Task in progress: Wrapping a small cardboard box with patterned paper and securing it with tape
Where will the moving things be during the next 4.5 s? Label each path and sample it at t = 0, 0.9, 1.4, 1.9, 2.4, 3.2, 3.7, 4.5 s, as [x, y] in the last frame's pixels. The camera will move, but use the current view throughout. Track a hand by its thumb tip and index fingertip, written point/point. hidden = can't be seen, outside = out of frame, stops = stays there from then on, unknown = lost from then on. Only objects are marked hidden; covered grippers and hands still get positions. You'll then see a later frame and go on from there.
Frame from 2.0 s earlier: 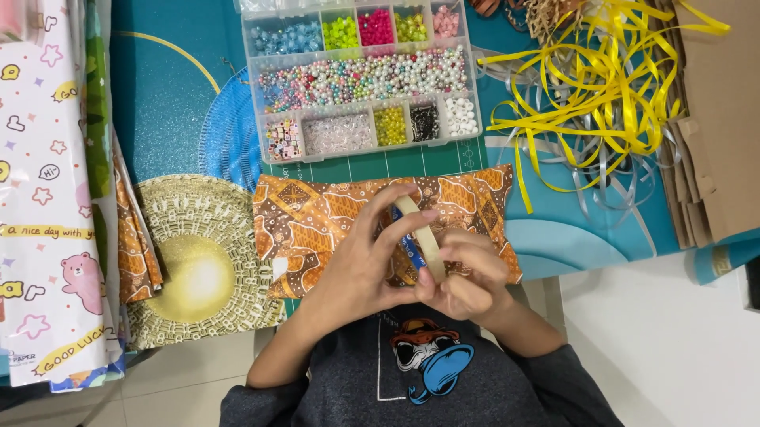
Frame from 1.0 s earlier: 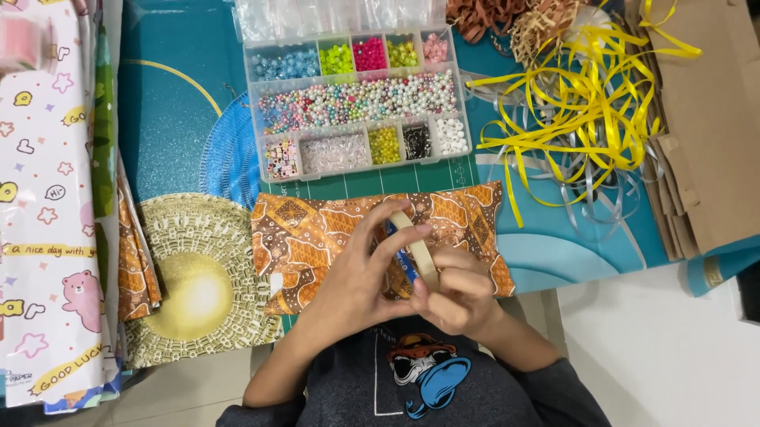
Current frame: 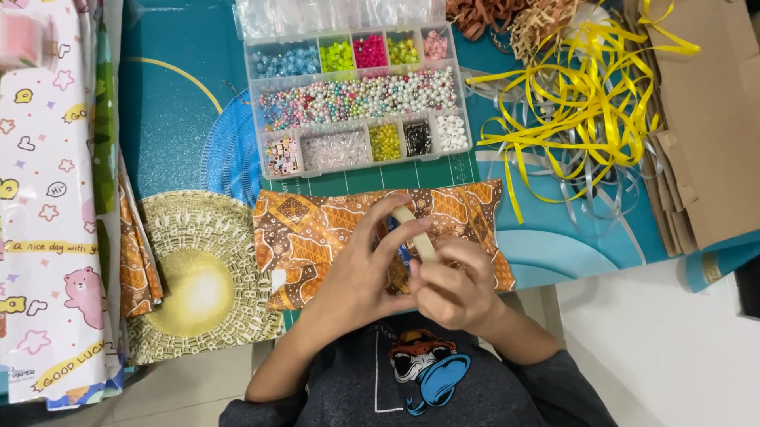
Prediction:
roll of clear tape: [412, 242] [414, 247] [412, 243] [411, 245] [412, 248] [417, 254] [432, 268] [423, 283]
left hand: [434, 295]/[430, 223] [433, 294]/[428, 224] [431, 284]/[429, 223] [430, 286]/[429, 224] [431, 289]/[431, 221] [442, 295]/[436, 223] [444, 293]/[450, 227] [454, 314]/[445, 246]
right hand: [412, 259]/[423, 287] [418, 268]/[431, 288] [418, 266]/[431, 289] [415, 271]/[438, 291] [434, 267]/[432, 259] [443, 267]/[435, 263] [451, 267]/[450, 264] [436, 286]/[440, 271]

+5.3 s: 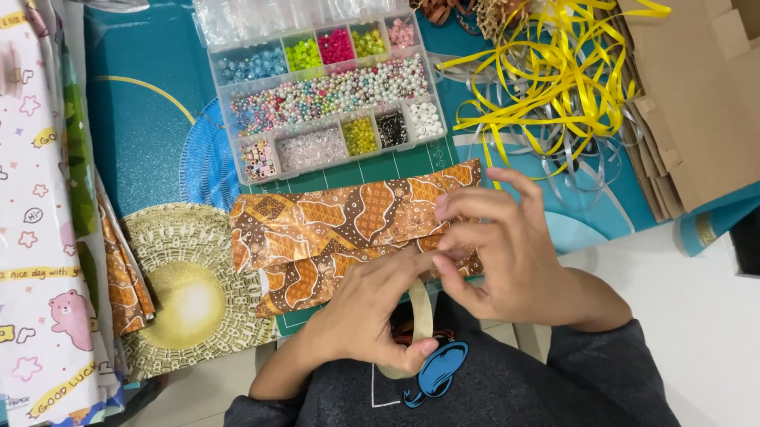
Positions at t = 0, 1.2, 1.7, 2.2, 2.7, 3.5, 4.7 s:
roll of clear tape: [414, 323] [393, 315] [396, 320] [391, 314] [388, 314] [387, 307] [381, 301]
black-handled scissors: hidden [602, 126] [599, 132] [601, 142] [624, 136] [654, 100] [683, 106]
left hand: [437, 340]/[442, 263] [412, 334]/[431, 253] [415, 336]/[436, 255] [412, 328]/[430, 249] [409, 329]/[428, 248] [409, 323]/[422, 242] [403, 319]/[413, 238]
right hand: [438, 254]/[451, 245] [583, 142]/[608, 98] [599, 151]/[603, 100] [594, 151]/[614, 98] [602, 169]/[608, 122] [661, 94]/[662, 81] [694, 136]/[700, 57]

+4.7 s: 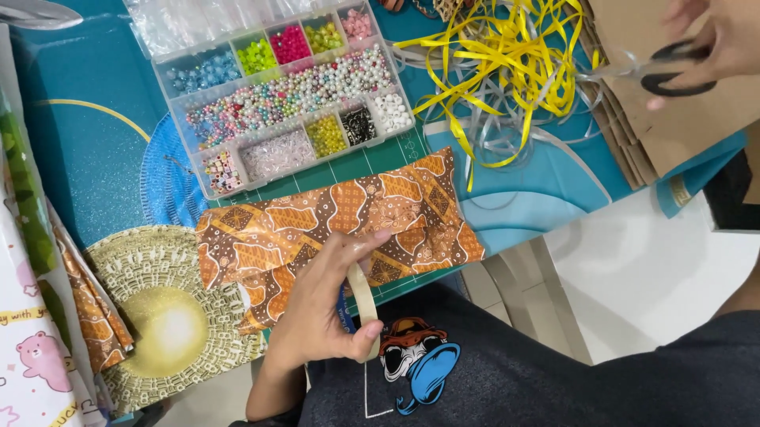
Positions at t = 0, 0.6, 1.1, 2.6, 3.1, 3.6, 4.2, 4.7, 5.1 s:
roll of clear tape: [359, 307] [369, 306] [361, 304] [370, 314] [370, 308] [361, 302] [499, 203] [525, 149] [509, 154]
black-handled scissors: [647, 71] hidden hidden [435, 270] [439, 272] [444, 261] [549, 176] [547, 127] [532, 129]
left hand: [383, 322]/[386, 238] [393, 318]/[396, 233] [387, 317]/[385, 235] [391, 329]/[391, 238] [392, 322]/[391, 235] [387, 326]/[348, 232] [351, 402]/[240, 319] [362, 303]/[336, 311] [351, 303]/[357, 288]
right hand: [660, 100]/[659, 20] [734, 1]/[736, 13] [619, 78]/[598, 58] [460, 327]/[441, 270] [477, 338]/[444, 273] [425, 312]/[407, 263] [509, 177]/[534, 153] [557, 142]/[571, 101] [352, 248]/[339, 239]

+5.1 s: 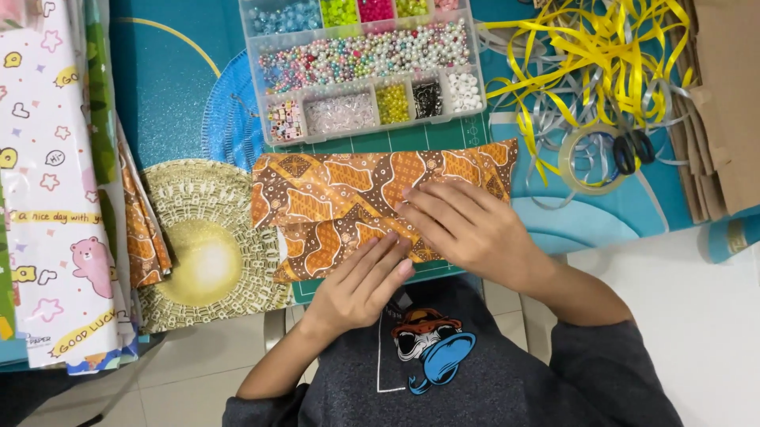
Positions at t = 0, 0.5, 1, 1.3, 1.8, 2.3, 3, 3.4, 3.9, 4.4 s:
left hand: [405, 273]/[418, 258] [415, 253]/[404, 235] [418, 255]/[393, 236] [419, 252]/[390, 224] [418, 259]/[404, 228] [418, 257]/[398, 216] [419, 257]/[393, 216] [421, 256]/[401, 221] stops
right hand: [415, 219]/[403, 208] [418, 211]/[412, 208] [420, 219]/[414, 213] [424, 236]/[414, 224] [390, 264]/[380, 249] [430, 273]/[432, 267] [409, 212]/[409, 210] [409, 212]/[409, 210] [410, 210]/[408, 207] [402, 211]/[402, 180]

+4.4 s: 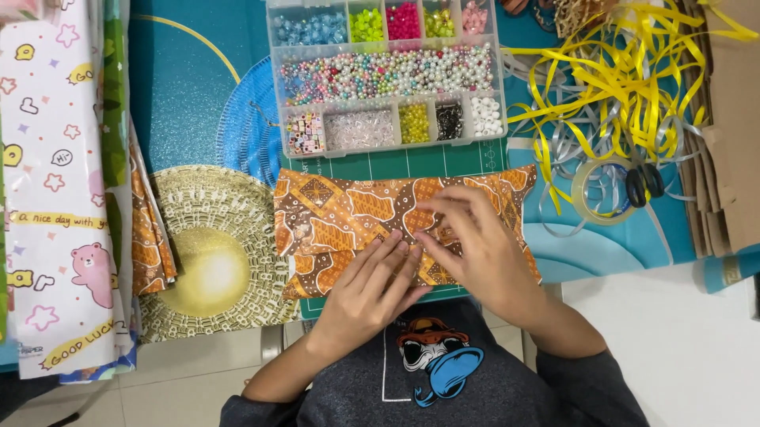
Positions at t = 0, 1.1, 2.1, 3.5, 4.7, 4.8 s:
box wrapped in orange patterned paper: [406, 234] [391, 238] [365, 240] [366, 235] [359, 242] [358, 241]
left hand: [433, 284]/[417, 250] [278, 237]/[231, 198] [472, 295]/[468, 211] [460, 288]/[456, 224] [457, 285]/[452, 236] [457, 285]/[450, 238]
right hand: [418, 235]/[421, 205] [514, 221]/[520, 193] [467, 220]/[488, 197] [474, 283]/[474, 246] [441, 317]/[446, 216] [439, 318]/[446, 225]

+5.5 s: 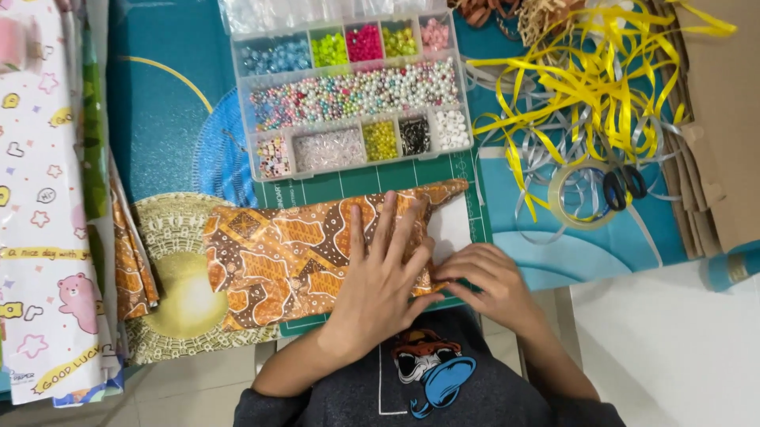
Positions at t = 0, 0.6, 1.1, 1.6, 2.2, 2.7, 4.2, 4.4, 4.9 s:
left hand: [447, 298]/[418, 250] [442, 275]/[423, 254] [449, 273]/[426, 209] [446, 274]/[441, 215] [436, 270]/[418, 254] [430, 268]/[421, 202] [430, 269]/[422, 200] [438, 263]/[422, 201] [438, 264]/[429, 205]
right hand: [441, 284]/[439, 276] [448, 244]/[446, 253] [417, 245]/[439, 236] [436, 235]/[441, 233] [430, 236]/[425, 223] [449, 239]/[454, 230] [441, 219]/[433, 205] [437, 243]/[425, 231] [429, 262]/[422, 251]

